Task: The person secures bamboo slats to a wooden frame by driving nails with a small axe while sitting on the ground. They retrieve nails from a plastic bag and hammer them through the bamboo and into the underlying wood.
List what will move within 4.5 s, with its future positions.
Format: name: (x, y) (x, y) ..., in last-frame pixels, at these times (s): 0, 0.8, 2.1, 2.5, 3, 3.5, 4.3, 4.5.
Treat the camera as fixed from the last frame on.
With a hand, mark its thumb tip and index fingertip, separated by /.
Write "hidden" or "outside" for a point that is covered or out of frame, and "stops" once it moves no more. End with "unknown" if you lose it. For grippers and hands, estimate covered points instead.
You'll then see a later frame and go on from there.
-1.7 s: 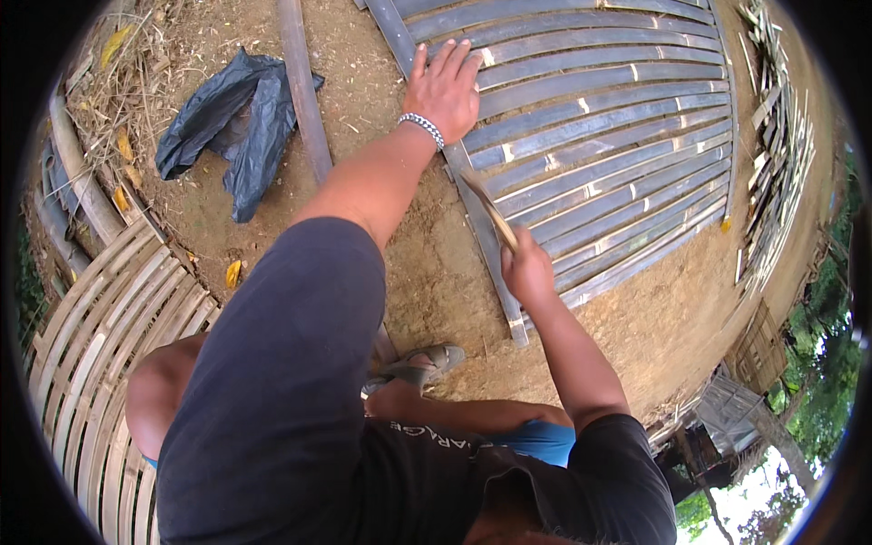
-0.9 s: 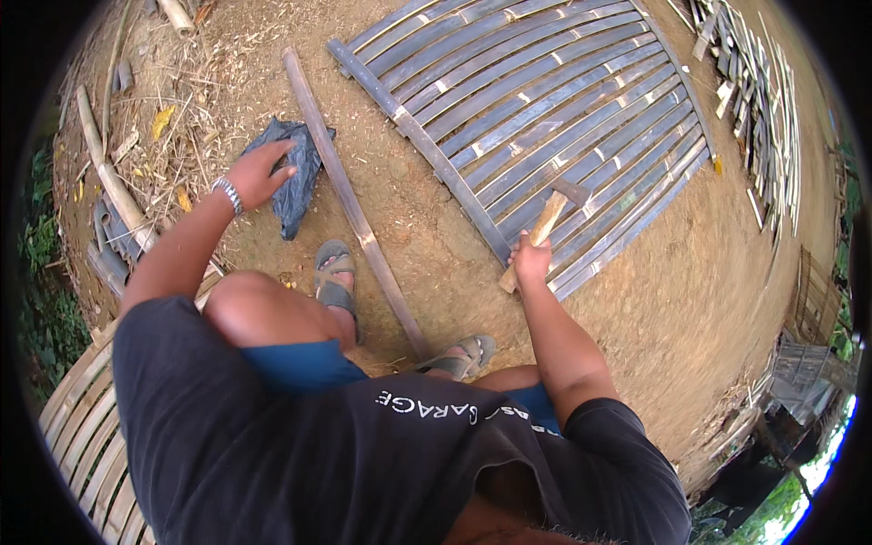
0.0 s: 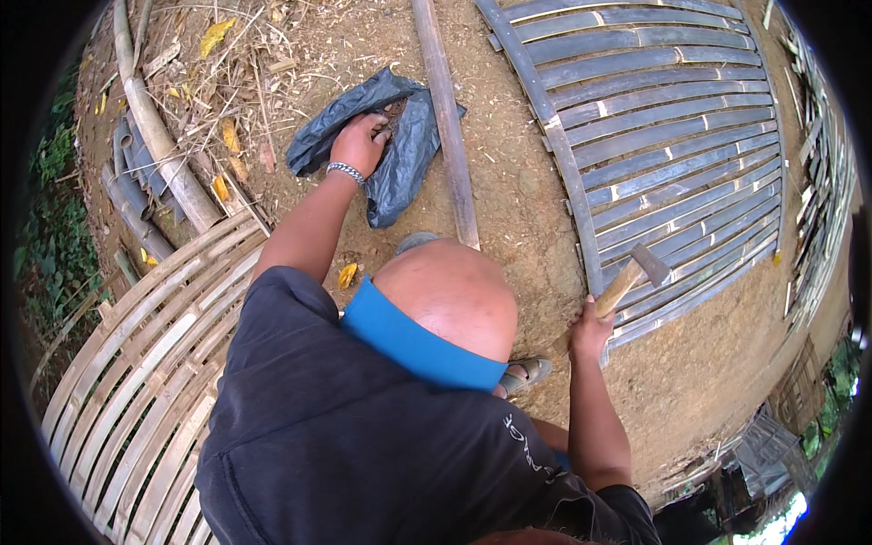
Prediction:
small axe with wooden handle: (620, 286) (616, 267) (615, 270) (631, 264) (622, 270) (572, 265) (567, 258) (576, 278)
small metal nail: hidden (379, 140) hidden (452, 127) (607, 198) (599, 172) hidden hidden
left hand: (386, 132)/(382, 123) (381, 141)/(376, 141) (373, 145)/(372, 134) (455, 128)/(450, 120) (604, 200)/(603, 194) (597, 175)/(596, 169) stops
right hand: (589, 297)/(593, 298) (585, 279)/(587, 283) (590, 289)/(592, 293) (601, 275)/(609, 282) (586, 280)/(600, 286) (546, 274)/(546, 272) (539, 264)/(539, 265) (550, 276)/(549, 277)

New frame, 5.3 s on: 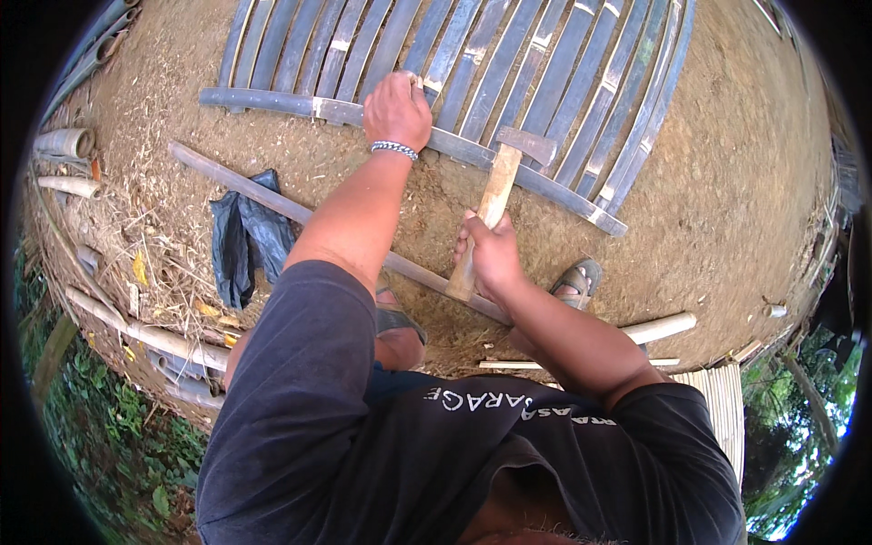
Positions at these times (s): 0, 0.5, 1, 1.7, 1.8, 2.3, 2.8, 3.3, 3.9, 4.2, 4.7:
small axe with wooden handle: (497, 189) (530, 146) (533, 117) (532, 123) (533, 123) (535, 125) (499, 173) (503, 181) (530, 126) (527, 130) (502, 184)
left hand: (417, 87)/(410, 79) (418, 87)/(411, 78) (418, 88)/(411, 82) (435, 142)/(432, 140) (437, 142)/(433, 139) (441, 143)/(437, 141) (442, 144)/(439, 142) (443, 143)/(442, 140) (418, 139)/(427, 134) (393, 82)/(378, 57) (395, 87)/(382, 57)
right hand: (465, 213)/(472, 211) (498, 187)/(516, 180) (504, 158)/(525, 150) (506, 160)/(525, 154) (505, 161)/(524, 154) (506, 160)/(526, 153) (514, 206)/(517, 177) (514, 210)/(517, 182) (511, 153)/(519, 153) (508, 159)/(517, 158) (533, 204)/(518, 173)

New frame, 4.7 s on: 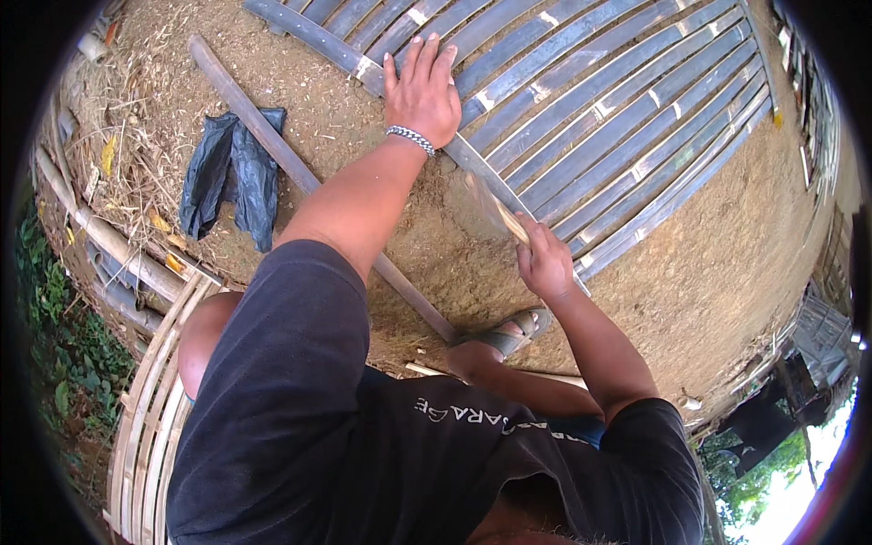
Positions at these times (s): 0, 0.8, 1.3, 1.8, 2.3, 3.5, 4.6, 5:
small axe with wooden handle: (501, 215) (506, 207) (565, 261) (496, 187) (540, 214) (534, 206) (541, 227) (520, 223)
left hand: (447, 80)/(451, 45) (450, 83)/(456, 50) (449, 80)/(454, 50) (447, 81)/(453, 49) (452, 77)/(455, 47) (252, 164)/(245, 157) (241, 159)/(240, 158) (229, 174)/(229, 170)
right hand: (521, 245)/(521, 214) (512, 235)/(521, 218) (513, 240)/(523, 220) (515, 234)/(521, 217) (528, 238)/(542, 225) (513, 244)/(523, 239) (517, 257)/(529, 255) (495, 235)/(500, 233)

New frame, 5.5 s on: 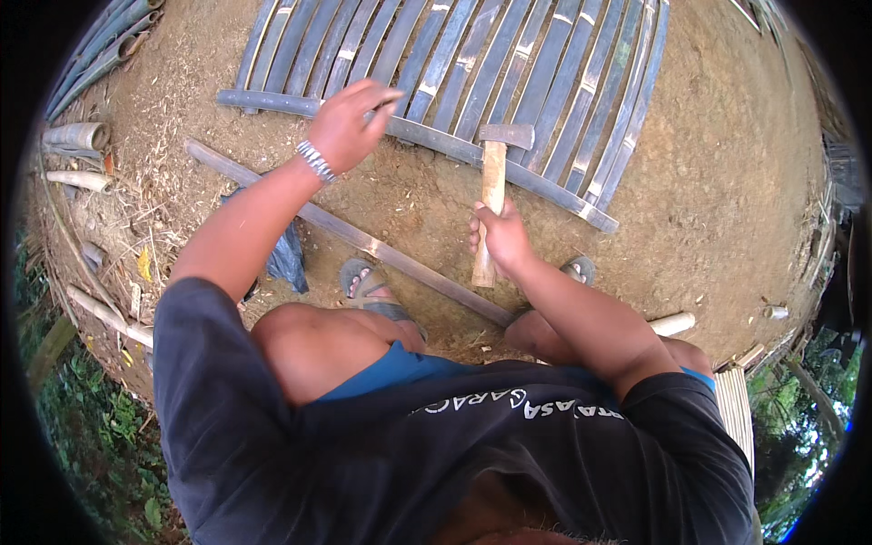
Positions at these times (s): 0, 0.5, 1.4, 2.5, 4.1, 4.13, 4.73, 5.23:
small axe with wooden handle: (493, 183) (542, 135) (544, 138) (538, 145) (556, 146) (555, 141) stops
small metal nail: (394, 102) (447, 96) (461, 159) (459, 157) hidden hidden hidden hidden
left hand: (388, 105)/(396, 93) (444, 104)/(449, 90) (454, 159)/(457, 157) (452, 157)/(449, 155) (268, 245)/(262, 239) (269, 241)/(263, 235) (267, 237)/(259, 233) (260, 224)/(254, 223)
right hand: (474, 204)/(480, 206) (516, 164)/(525, 164) (516, 160)/(526, 162) (513, 167)/(526, 165) (529, 151)/(536, 155) stops

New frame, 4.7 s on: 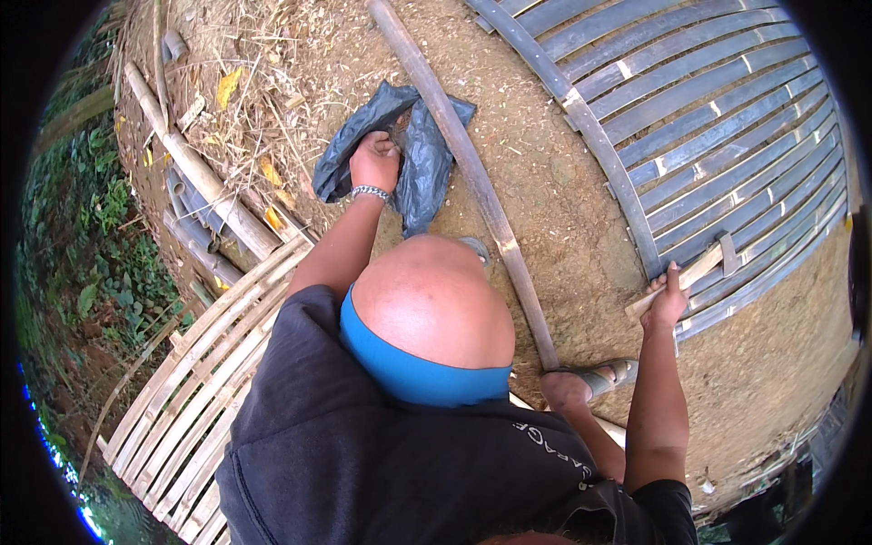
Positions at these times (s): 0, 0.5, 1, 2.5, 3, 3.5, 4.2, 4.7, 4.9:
small axe with wooden handle: (696, 270) (695, 269) (695, 268) (679, 247) (681, 246) (686, 254) (688, 259) (679, 264) (655, 273)
small metal nail: hidden hidden hidden (361, 276) (609, 255) (634, 222) stops
left hand: (393, 147)/(386, 137) (397, 132)/(389, 124) (392, 134)/(393, 134) (367, 279)/(362, 259) (611, 258)/(605, 255) (632, 223)/(632, 223) stops
right hand: (674, 261)/(674, 268) (673, 261)/(674, 267) (671, 261)/(674, 269) (653, 245)/(657, 249) (655, 244)/(660, 247) (660, 250)/(665, 254) (661, 253)/(667, 256) (651, 286)/(666, 272) (641, 298)/(660, 276)

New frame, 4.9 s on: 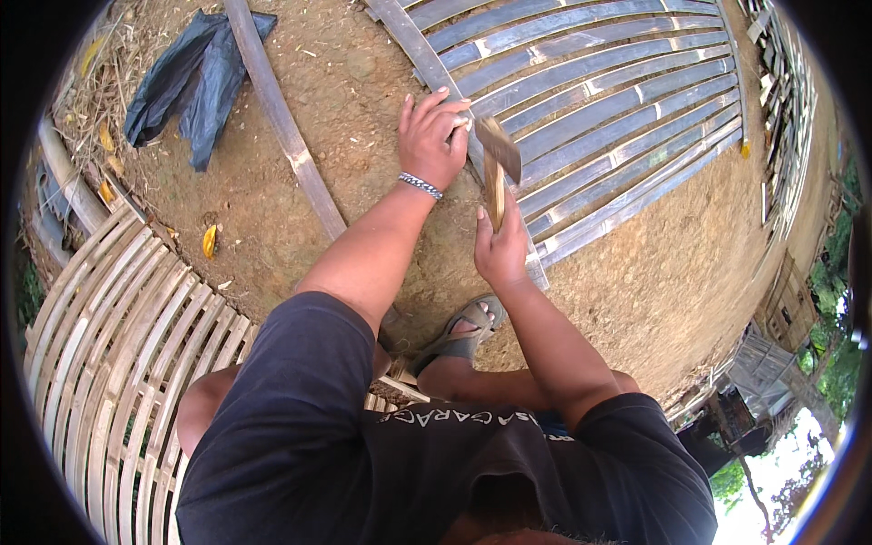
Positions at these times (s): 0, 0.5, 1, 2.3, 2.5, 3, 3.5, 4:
small axe with wooden handle: (495, 180) (496, 172) (539, 149) (533, 232) (493, 185) (543, 250) (497, 172) (490, 171)
left hand: (459, 125)/(460, 125) (463, 124)/(463, 123) (441, 118)/(451, 106) (473, 44)/(472, 10) (472, 44)/(472, 9) (470, 41)/(475, 10) stops
right hand: (481, 211)/(503, 182) (488, 204)/(504, 179) (505, 166)/(517, 164) (483, 221)/(496, 193) (480, 222)/(498, 195) (484, 221)/(498, 196) (489, 216)/(502, 202) (493, 212)/(507, 199)

